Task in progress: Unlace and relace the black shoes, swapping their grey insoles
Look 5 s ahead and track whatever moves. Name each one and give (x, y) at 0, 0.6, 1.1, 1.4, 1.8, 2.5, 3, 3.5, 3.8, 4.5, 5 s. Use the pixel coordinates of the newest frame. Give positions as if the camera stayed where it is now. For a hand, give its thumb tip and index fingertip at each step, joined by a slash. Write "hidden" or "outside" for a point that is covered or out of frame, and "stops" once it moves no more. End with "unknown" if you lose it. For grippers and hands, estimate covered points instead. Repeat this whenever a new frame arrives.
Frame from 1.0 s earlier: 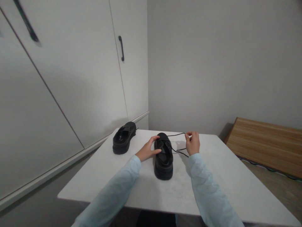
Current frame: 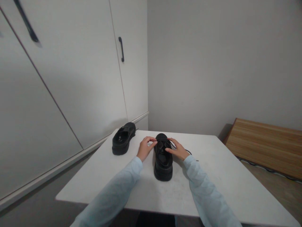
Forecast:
black shoelace: (162, 143) (162, 143) (162, 143) (162, 143) (162, 144) (160, 143) (159, 143) (154, 138) (153, 137) (151, 134) (160, 144)
left hand: (157, 142)/(156, 141) (157, 142)/(157, 142) (157, 141)/(157, 142) (157, 141)/(157, 142) (159, 142)/(155, 139) (157, 143)/(155, 140) (153, 143)/(152, 141) (147, 136)/(145, 134) (143, 133)/(142, 131) (144, 133)/(141, 131) (155, 141)/(152, 140)

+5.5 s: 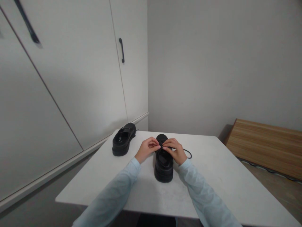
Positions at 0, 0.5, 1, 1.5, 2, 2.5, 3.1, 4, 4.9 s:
black shoelace: (163, 146) (171, 143) (170, 143) (170, 143) (172, 141) (179, 139) (183, 145) (179, 143) (176, 142)
left hand: (160, 147)/(157, 144) (154, 140)/(154, 139) (155, 144)/(155, 146) (152, 142)/(152, 144) (156, 143)/(155, 140) (154, 141)/(154, 139) (156, 143)/(156, 142) (155, 143)/(155, 142) (154, 139)/(153, 140)
right hand: (163, 148)/(162, 147) (174, 139)/(174, 140) (172, 140)/(172, 140) (169, 142)/(169, 143) (176, 137)/(176, 137) (193, 134)/(194, 135) (193, 135)/(193, 134) (164, 149)/(165, 141) (164, 149)/(166, 141)

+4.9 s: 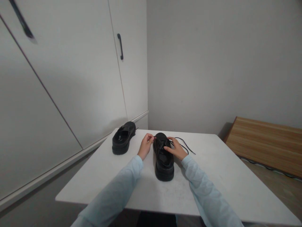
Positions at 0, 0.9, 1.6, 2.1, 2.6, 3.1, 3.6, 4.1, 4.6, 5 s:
black shoelace: (177, 140) (166, 141) (151, 136) (149, 134) (144, 138) (149, 141) (148, 138) (144, 134) (141, 133) (135, 132)
left hand: (154, 137)/(153, 138) (152, 142)/(153, 140) (141, 135)/(142, 136) (139, 129)/(137, 131) (136, 129)/(136, 132) (151, 140)/(152, 137) (149, 138)/(149, 140) (142, 132)/(144, 135) (138, 130)/(140, 133) (131, 126)/(132, 129)

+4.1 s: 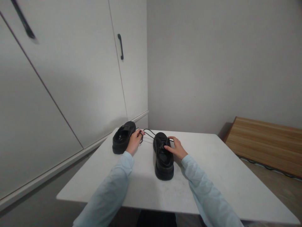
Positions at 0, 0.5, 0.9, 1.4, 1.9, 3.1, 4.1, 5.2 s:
black shoelace: (145, 134) (142, 133) (135, 132) (128, 132) (140, 132) (133, 143) (137, 141) (137, 141)
left hand: (143, 132)/(144, 135) (138, 129)/(140, 132) (132, 126)/(133, 129) (121, 124)/(124, 127) (143, 131)/(146, 129) (150, 138)/(153, 136) (168, 161)/(167, 161) (168, 157)/(165, 158)

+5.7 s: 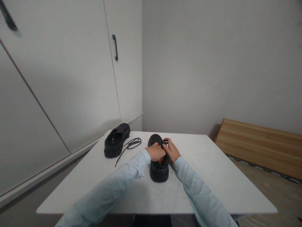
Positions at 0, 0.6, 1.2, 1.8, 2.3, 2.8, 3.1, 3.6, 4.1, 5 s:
grey insole: hidden (161, 158) (161, 154) (163, 151) (161, 158) (157, 162) (157, 161) (145, 162) (138, 151) (155, 140)
left hand: (160, 162)/(159, 160) (161, 156)/(160, 157) (160, 152)/(159, 151) (159, 148)/(158, 148) (156, 155)/(155, 156) (157, 153)/(154, 150) (155, 155)/(155, 151) (145, 152)/(144, 152) (137, 146)/(136, 145) (148, 144)/(150, 144)

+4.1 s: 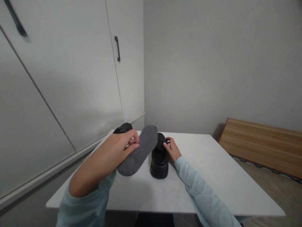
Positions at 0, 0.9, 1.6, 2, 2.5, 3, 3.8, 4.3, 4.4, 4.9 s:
black leather shoe: (160, 157) (160, 158) (159, 157) (159, 157) (159, 156) (159, 154) (143, 139) (137, 139) stops
grey insole: (139, 151) (156, 140) (134, 144) (134, 140) (129, 147) (129, 147) (129, 147) hidden hidden hidden
left hand: (139, 145)/(137, 145) (150, 144)/(152, 144) (132, 147)/(135, 146) (142, 144)/(143, 141) (164, 171)/(161, 162) (165, 168)/(161, 162) (149, 146)/(148, 144) (141, 143)/(143, 142) (140, 144)/(142, 143) (138, 148)/(141, 145)
right hand: (164, 143)/(166, 139) (164, 143)/(164, 139) (165, 144)/(164, 139) (164, 143)/(164, 139) (166, 142)/(165, 139) (170, 146)/(167, 143) stops

